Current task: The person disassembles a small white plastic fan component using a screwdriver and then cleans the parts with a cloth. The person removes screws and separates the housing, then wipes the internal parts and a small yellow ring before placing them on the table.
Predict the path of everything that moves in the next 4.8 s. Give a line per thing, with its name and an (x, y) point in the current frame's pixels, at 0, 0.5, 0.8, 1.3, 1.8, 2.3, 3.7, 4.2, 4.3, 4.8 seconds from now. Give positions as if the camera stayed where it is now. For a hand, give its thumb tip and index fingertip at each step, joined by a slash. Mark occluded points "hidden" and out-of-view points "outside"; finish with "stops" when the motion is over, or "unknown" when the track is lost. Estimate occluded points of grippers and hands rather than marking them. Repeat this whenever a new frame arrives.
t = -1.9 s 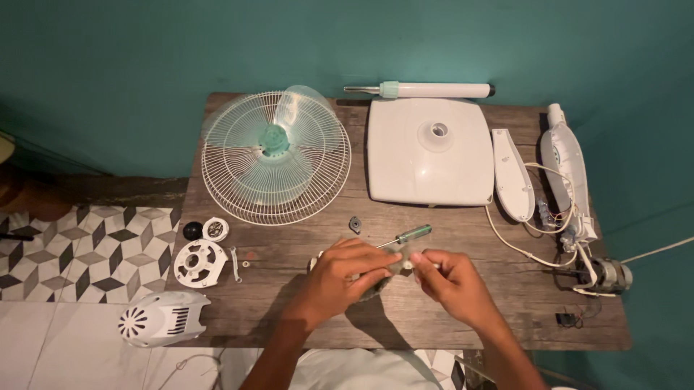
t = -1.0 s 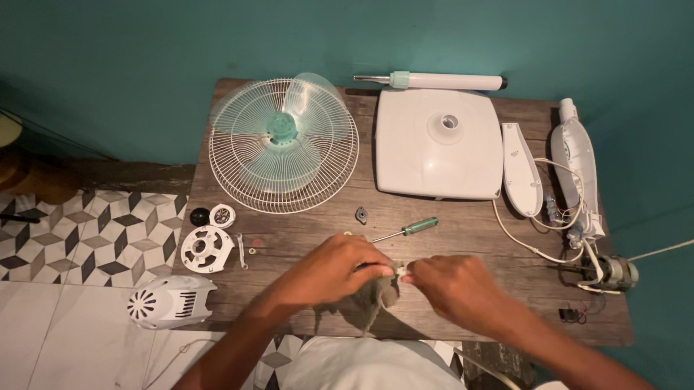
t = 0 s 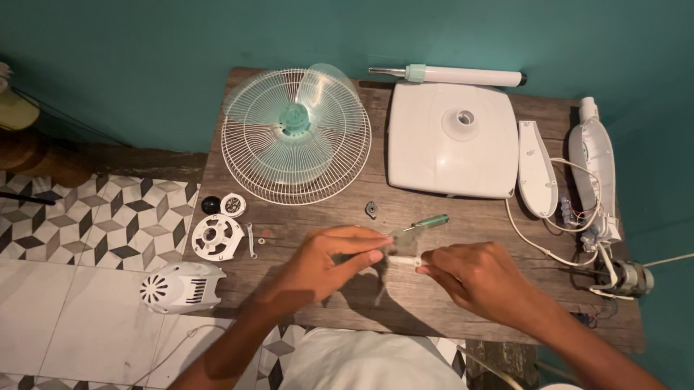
gray-green cloth: (382, 271) (374, 284) (393, 258) (399, 258) (406, 264) (396, 261) (391, 257) (364, 263) (367, 249) (358, 252)
small white plastic shaft: (406, 261) (405, 263) (410, 269) hidden hidden hidden hidden (428, 251) (431, 252) (404, 253)
left hand: (376, 260)/(389, 244) (388, 272)/(393, 255) (388, 281)/(397, 264) (383, 288)/(397, 274) (387, 288)/(397, 273) (385, 274)/(396, 258) (383, 272)/(389, 252) (348, 259)/(348, 253) (343, 242)/(346, 247) (347, 249)/(341, 245)
right hand: (422, 271)/(430, 267) (416, 273)/(419, 267) (411, 279)/(414, 278) (405, 282)/(411, 301) (409, 276)/(416, 292) (406, 264)/(410, 281) (398, 258)/(399, 274) (427, 258)/(440, 270) (419, 257)/(439, 267) (405, 263)/(394, 247)

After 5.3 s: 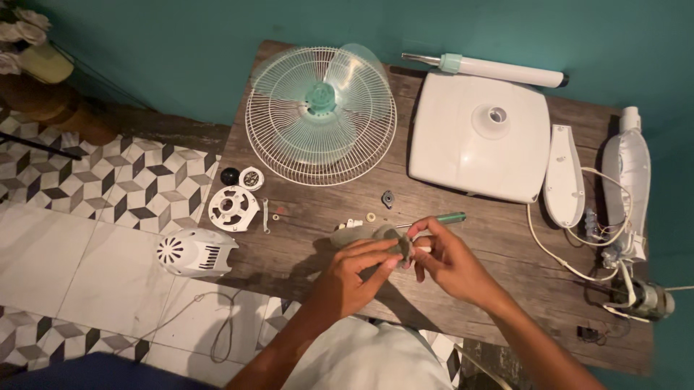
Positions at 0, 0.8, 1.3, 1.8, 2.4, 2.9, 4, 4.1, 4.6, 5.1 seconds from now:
gray-green cloth: (393, 247) (403, 295) (433, 294) (437, 289) (415, 280) (414, 282) (413, 284) (419, 283) (416, 276) (392, 277)
small white plastic shaft: (421, 249) (428, 284) (464, 285) (501, 282) (484, 269) (463, 211) (452, 208) (452, 201) stops
left hand: (393, 265)/(396, 255) (408, 285)/(410, 274) (433, 286)/(432, 280) (438, 279)/(435, 274) (404, 279)/(411, 268) (405, 276)/(404, 281) (410, 277)/(403, 281) (414, 275)/(408, 278) (394, 283)/(394, 276) (372, 276)/(373, 269)
right hand: (409, 251)/(406, 238) (437, 278)/(429, 274) (486, 284)/(481, 275) (516, 289)/(515, 283) (493, 260)/(487, 253) (473, 218)/(473, 212) (468, 217)/(465, 210) (464, 209)/(462, 202) (456, 200)/(455, 195) (396, 222)/(392, 211)

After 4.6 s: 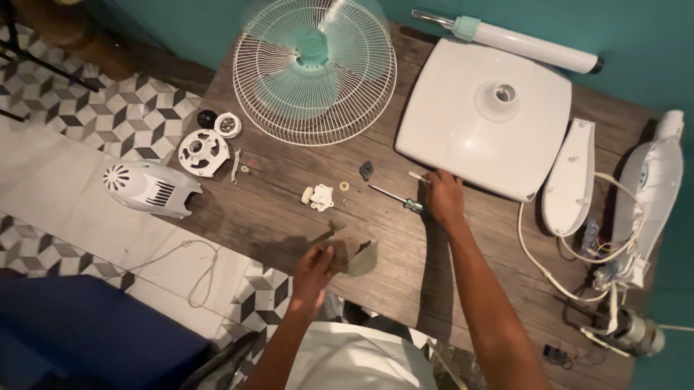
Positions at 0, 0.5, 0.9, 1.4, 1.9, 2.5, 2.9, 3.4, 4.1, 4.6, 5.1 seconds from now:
gray-green cloth: (354, 250) (328, 246) (324, 241) (347, 233) (393, 250) (413, 245) (418, 242) (441, 241) (440, 253) (443, 246) (418, 241)
small yellow ring: (344, 186) (344, 186) (358, 202) (378, 224) (401, 251) (421, 241) (421, 253) (429, 253) (443, 247) (462, 240) (432, 234)
left hand: (327, 252)/(331, 246) (306, 241)/(312, 235) (301, 249)/(304, 245) (338, 257)/(349, 248) (400, 266)/(396, 235) (407, 266)/(413, 241) (408, 266)/(421, 247) (421, 264)/(432, 240) (423, 255)/(440, 240) (421, 244)/(435, 225) (401, 242)/(421, 235)
right hand: (425, 182)/(425, 177) (350, 193)/(348, 181) (337, 188)/(333, 182) (379, 225)/(375, 220) (408, 260)/(406, 251) (423, 254)/(429, 245) (426, 267)/(433, 256) (429, 264)/(437, 255) (446, 259)/(457, 252) (468, 249)/(476, 242) (435, 242)/(440, 235)

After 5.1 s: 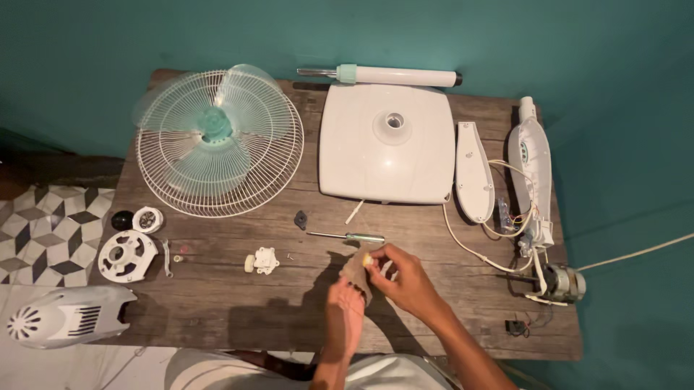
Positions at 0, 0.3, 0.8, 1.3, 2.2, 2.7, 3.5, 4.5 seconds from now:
gray-green cloth: (357, 271) (363, 268) (375, 277) (381, 284) (379, 287) (373, 297) (373, 298) (378, 284)
small yellow ring: (368, 260) (370, 260) (390, 266) (387, 270) (386, 273) (389, 282) hidden (386, 276)
left hand: (342, 277)/(359, 264) (358, 278)/(363, 256) (366, 265)/(370, 256) (376, 280)/(378, 268) (376, 280)/(376, 269) (372, 276)/(375, 275) (371, 279)/(375, 276) (375, 285)/(376, 274)
right hand: (368, 268)/(370, 261) (372, 268)/(373, 258) (392, 275)/(394, 262) (395, 288)/(398, 270) (390, 288)/(393, 271) (392, 291)/(394, 276) (390, 297)/(392, 283) (388, 292)/(396, 273)

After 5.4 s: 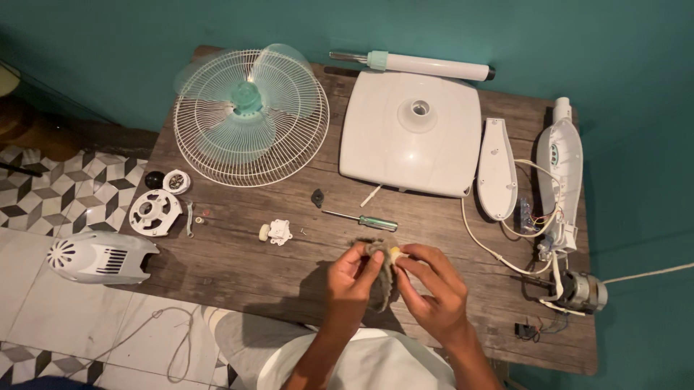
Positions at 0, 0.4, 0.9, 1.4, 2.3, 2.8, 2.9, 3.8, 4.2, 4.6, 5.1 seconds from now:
gray-green cloth: (381, 276) (382, 276) (377, 275) (382, 277) (391, 258) (392, 256) (391, 256) (402, 181) (401, 201) (397, 225) (394, 234)
small yellow ring: (396, 256) (392, 257) (393, 264) (394, 263) (406, 245) (403, 240) (403, 243) hidden hidden hidden hidden
left hand: (379, 256)/(384, 253) (383, 262)/(390, 257) (371, 253)/(382, 262) (380, 254)/(391, 258) (393, 246)/(396, 243) (392, 246)/(392, 232) (391, 245)/(393, 233) (399, 171)/(396, 160) (396, 190)/(396, 182) (392, 216)/(394, 208) (391, 221)/(395, 214)
right hand: (397, 267)/(401, 256) (400, 274)/(401, 260) (404, 281)/(400, 268) (408, 280)/(400, 267) (404, 259)/(409, 252) (404, 254)/(406, 246) (403, 255)/(406, 247) (414, 185)/(411, 167) (410, 205)/(411, 194) (410, 231)/(410, 217) (405, 232)/(408, 221)

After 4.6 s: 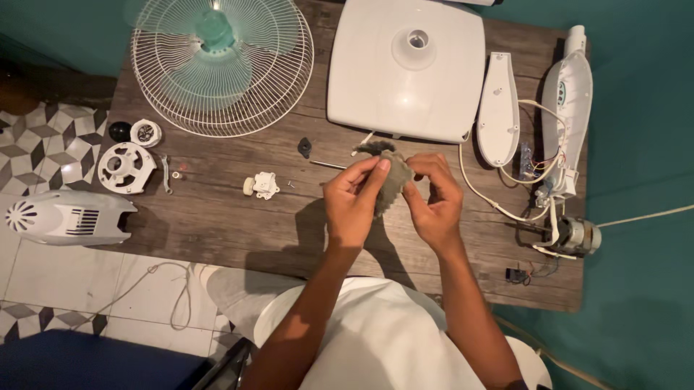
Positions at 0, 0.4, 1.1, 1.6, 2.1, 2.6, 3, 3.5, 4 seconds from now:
gray-green cloth: (390, 178) (387, 187) (386, 189) (386, 197) (374, 209) (375, 216) (384, 220) (384, 225) (388, 213)
small yellow ring: hidden hidden hidden hidden (399, 183) (393, 187) (392, 186) (383, 199) (376, 199)
left hand: (385, 167)/(387, 158) (384, 173)/(388, 165) (389, 179)/(389, 168) (385, 185)/(384, 174) (371, 186)/(374, 179) (370, 185)/(376, 182) (383, 195)/(389, 176) (381, 211)/(382, 187) (376, 214)/(371, 189)
right hand: (404, 184)/(405, 168) (400, 185)/(402, 172) (398, 186)/(403, 180) (398, 192)/(403, 181) (399, 197)/(404, 189) (396, 198)/(401, 192) (397, 198)/(404, 188) (407, 212)/(409, 177) (413, 194)/(417, 181)

